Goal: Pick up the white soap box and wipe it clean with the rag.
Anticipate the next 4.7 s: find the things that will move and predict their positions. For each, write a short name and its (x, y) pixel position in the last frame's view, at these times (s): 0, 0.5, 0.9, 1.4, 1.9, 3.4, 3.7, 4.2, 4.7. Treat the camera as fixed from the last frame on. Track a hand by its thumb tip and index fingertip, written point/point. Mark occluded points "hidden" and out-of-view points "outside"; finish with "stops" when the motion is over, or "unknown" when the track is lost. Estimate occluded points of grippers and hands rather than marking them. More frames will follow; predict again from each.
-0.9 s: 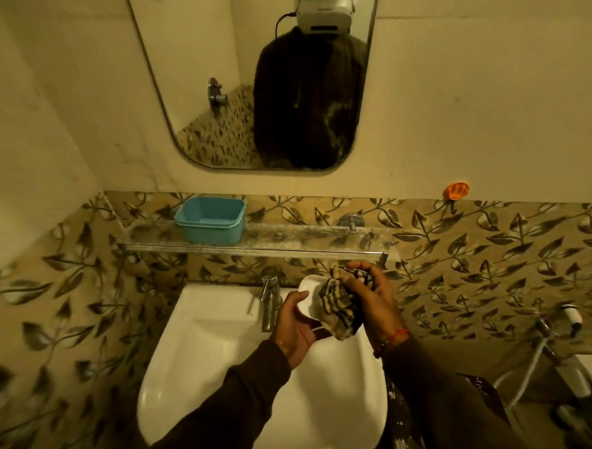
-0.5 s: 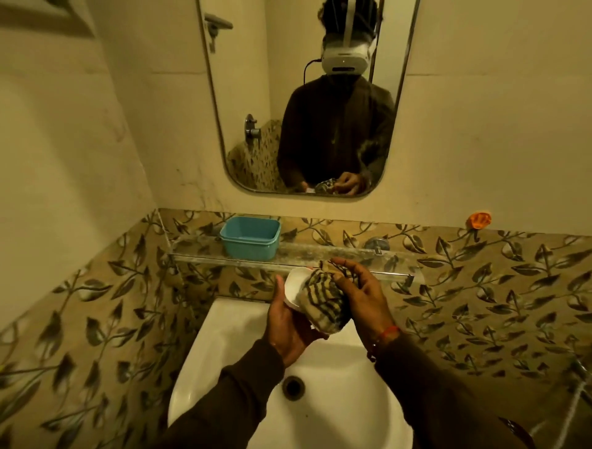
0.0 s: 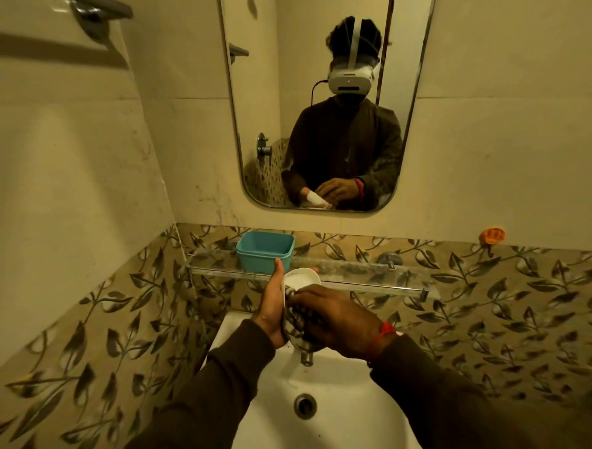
white soap box: (302, 291) (313, 301) (315, 296) (303, 267) (312, 272) (310, 270) (319, 281) (315, 277) (325, 281)
checkered rag: (301, 322) (313, 286) (315, 276) (302, 300) (318, 258) (324, 294) (323, 253) (325, 311) (326, 257)
left hand: (277, 257)/(319, 275) (285, 254)/(334, 263) (296, 248)/(333, 258) (286, 234)/(325, 241) (294, 224)/(332, 235) (296, 237)/(331, 235) (304, 238)/(341, 243) (300, 235)/(327, 236) (305, 235)/(345, 248)
right hand: (300, 323)/(286, 293) (312, 279)/(318, 254) (311, 267)/(311, 251) (298, 298)/(290, 280) (317, 250)/(322, 228) (310, 291)/(313, 269) (314, 246)/(324, 233) (315, 309)/(304, 291) (326, 258)/(323, 240)

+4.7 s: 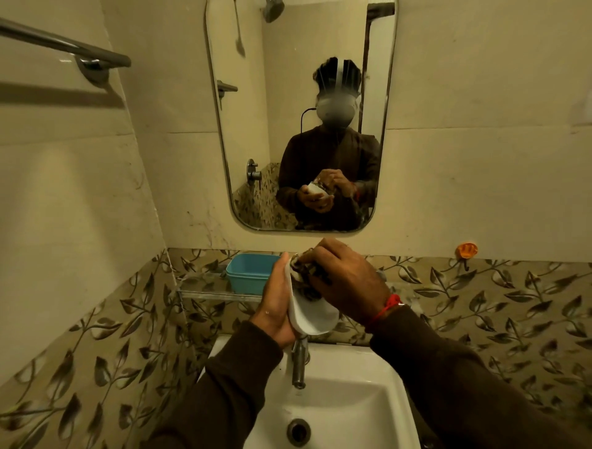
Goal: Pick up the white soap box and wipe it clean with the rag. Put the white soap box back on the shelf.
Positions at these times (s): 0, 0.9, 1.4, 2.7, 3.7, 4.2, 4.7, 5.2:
white soap box: (310, 298) (291, 272) (304, 273) (324, 285) stops
checkered rag: (308, 275) (312, 294) (345, 336) (356, 316) (271, 346) (224, 355) (237, 348) (222, 354)
left hand: (289, 256)/(326, 266) (255, 242)/(293, 236) (266, 261)/(277, 255) (310, 275)/(302, 262) (209, 356)/(215, 342) (222, 340)/(222, 334) (213, 345)/(214, 336) (218, 330)/(224, 332)
right hand: (308, 276)/(305, 259) (318, 291)/(307, 273) (326, 288)/(332, 270) (353, 278)/(355, 279) (284, 344)/(271, 337) (246, 346)/(233, 342) (249, 338)/(247, 333) (225, 350)/(225, 349)

